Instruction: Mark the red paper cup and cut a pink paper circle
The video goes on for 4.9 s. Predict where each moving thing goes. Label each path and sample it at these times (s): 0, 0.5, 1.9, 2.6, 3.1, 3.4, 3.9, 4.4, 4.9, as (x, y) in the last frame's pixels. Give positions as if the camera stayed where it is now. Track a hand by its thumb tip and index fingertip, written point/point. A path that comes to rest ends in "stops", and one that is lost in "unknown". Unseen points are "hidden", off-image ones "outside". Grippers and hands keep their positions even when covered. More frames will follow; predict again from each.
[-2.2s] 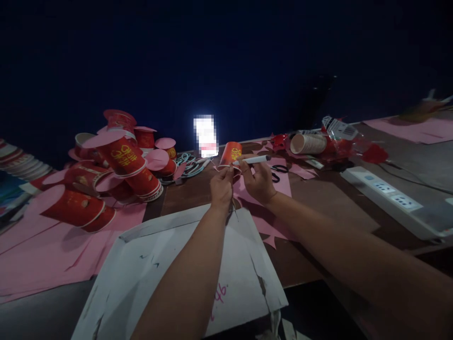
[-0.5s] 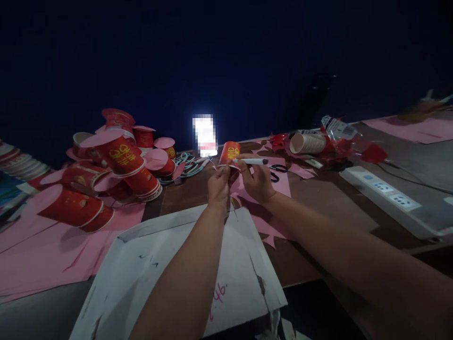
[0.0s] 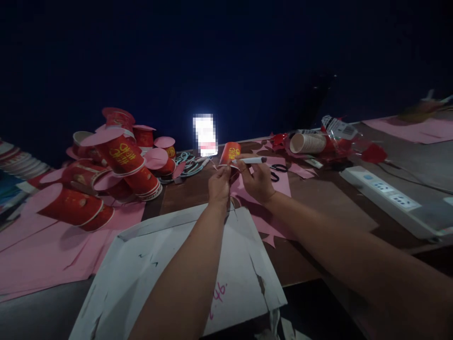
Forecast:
left hand: (233, 164)/(234, 165) (229, 163)/(229, 165) (227, 164)/(227, 164) (225, 165)/(226, 166) (223, 166)/(226, 165) (221, 166)/(224, 165) stops

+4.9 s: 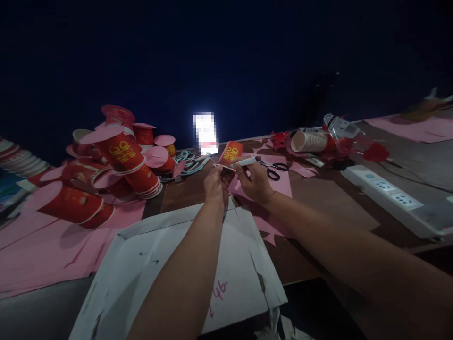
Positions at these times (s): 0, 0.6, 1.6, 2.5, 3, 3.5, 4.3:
white marker pen: (246, 162) (253, 156) (252, 159) stops

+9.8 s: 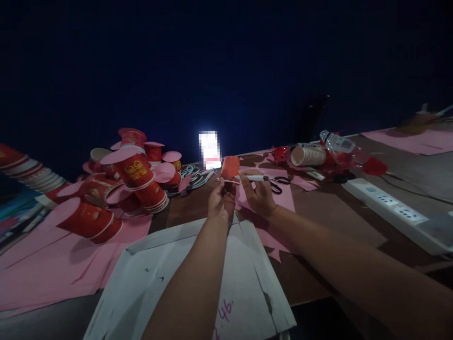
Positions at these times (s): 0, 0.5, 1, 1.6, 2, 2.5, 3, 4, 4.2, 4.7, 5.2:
red paper cup: (230, 169) (224, 167) (229, 167) (231, 169) (231, 169) (232, 166) (239, 168) (237, 173) (236, 173) (239, 174) (240, 175)
white marker pen: (253, 178) (255, 177) (255, 177) (254, 177) (254, 176) (257, 175) (256, 175) (256, 178) (254, 179) (270, 183) (289, 169)
left hand: (223, 179)/(224, 178) (222, 179)/(223, 178) (223, 178)/(225, 177) (222, 179)/(225, 178) (222, 179)/(226, 178) (221, 179)/(223, 177) (236, 177)/(237, 175) (241, 182)/(243, 188) (242, 184)/(243, 192) stops
right hand: (243, 177)/(240, 177) (244, 175)/(240, 175) (245, 175)/(240, 175) (244, 176)/(240, 175) (245, 175)/(242, 175) (248, 168)/(247, 168) (246, 168)/(248, 169) (249, 176)/(250, 170) (249, 178)/(250, 170) (265, 182)/(261, 176) (280, 168)/(280, 163)

